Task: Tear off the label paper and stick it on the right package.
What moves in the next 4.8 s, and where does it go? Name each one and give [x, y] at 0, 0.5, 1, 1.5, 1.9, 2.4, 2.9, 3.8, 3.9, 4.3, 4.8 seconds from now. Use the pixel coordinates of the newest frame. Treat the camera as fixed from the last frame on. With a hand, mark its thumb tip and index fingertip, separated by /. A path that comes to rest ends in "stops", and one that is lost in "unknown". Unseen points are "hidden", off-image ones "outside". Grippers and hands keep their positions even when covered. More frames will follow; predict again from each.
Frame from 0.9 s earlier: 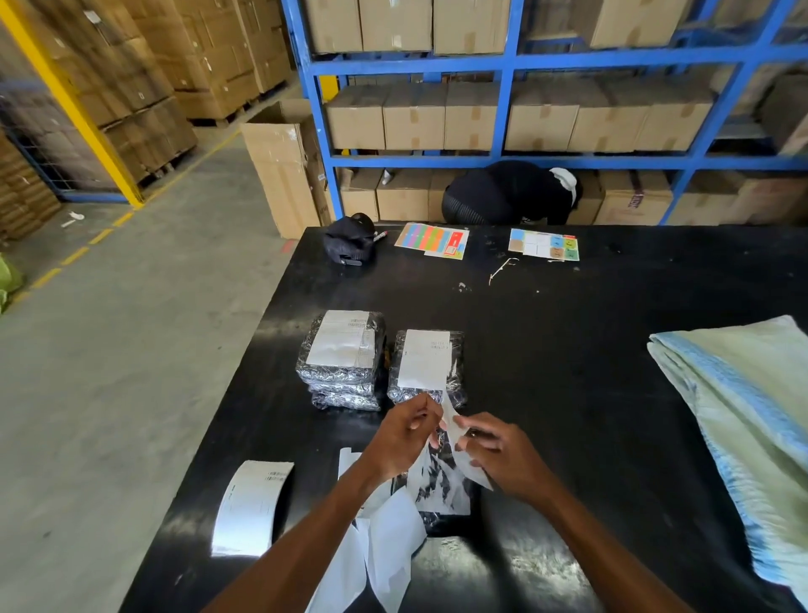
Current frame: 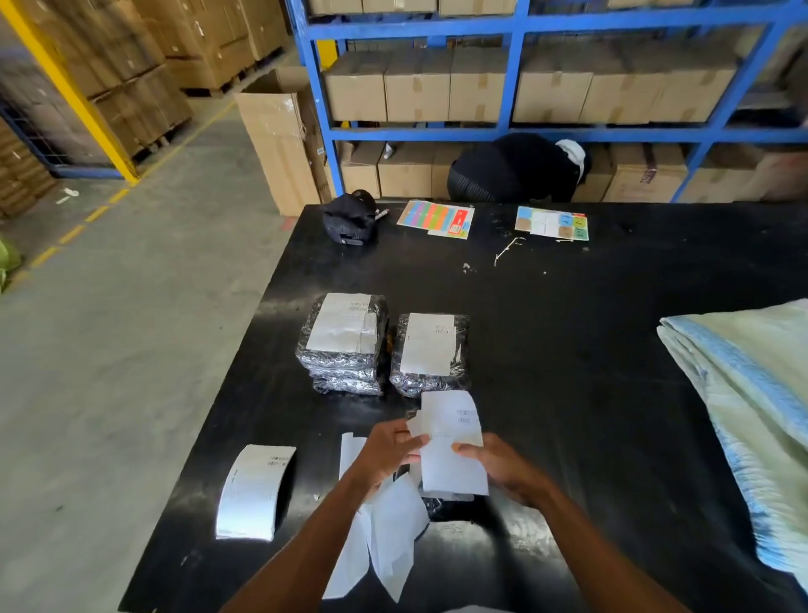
white shipping label: [452, 442] [443, 454] stops
translucent label backing paper: [418, 445] hidden hidden hidden hidden hidden hidden [369, 528] [364, 534] [370, 542] [370, 542]
left hand: [430, 439]/[427, 429] [423, 449]/[420, 447] [422, 451]/[419, 447] [422, 451]/[417, 448] [423, 452]/[416, 451] [422, 451]/[417, 451] [420, 450]/[412, 454] [334, 494]/[336, 484] [327, 494]/[329, 479] [381, 448]/[387, 429] [436, 487]/[411, 450]
right hand: [456, 451]/[445, 446] [466, 455]/[465, 465] [467, 453]/[466, 465] [468, 454]/[468, 470] [468, 447]/[476, 467] [456, 424]/[447, 416] [429, 451]/[433, 419] [417, 487]/[432, 413] [417, 491]/[432, 414] [437, 490]/[450, 439] [456, 479]/[473, 434]

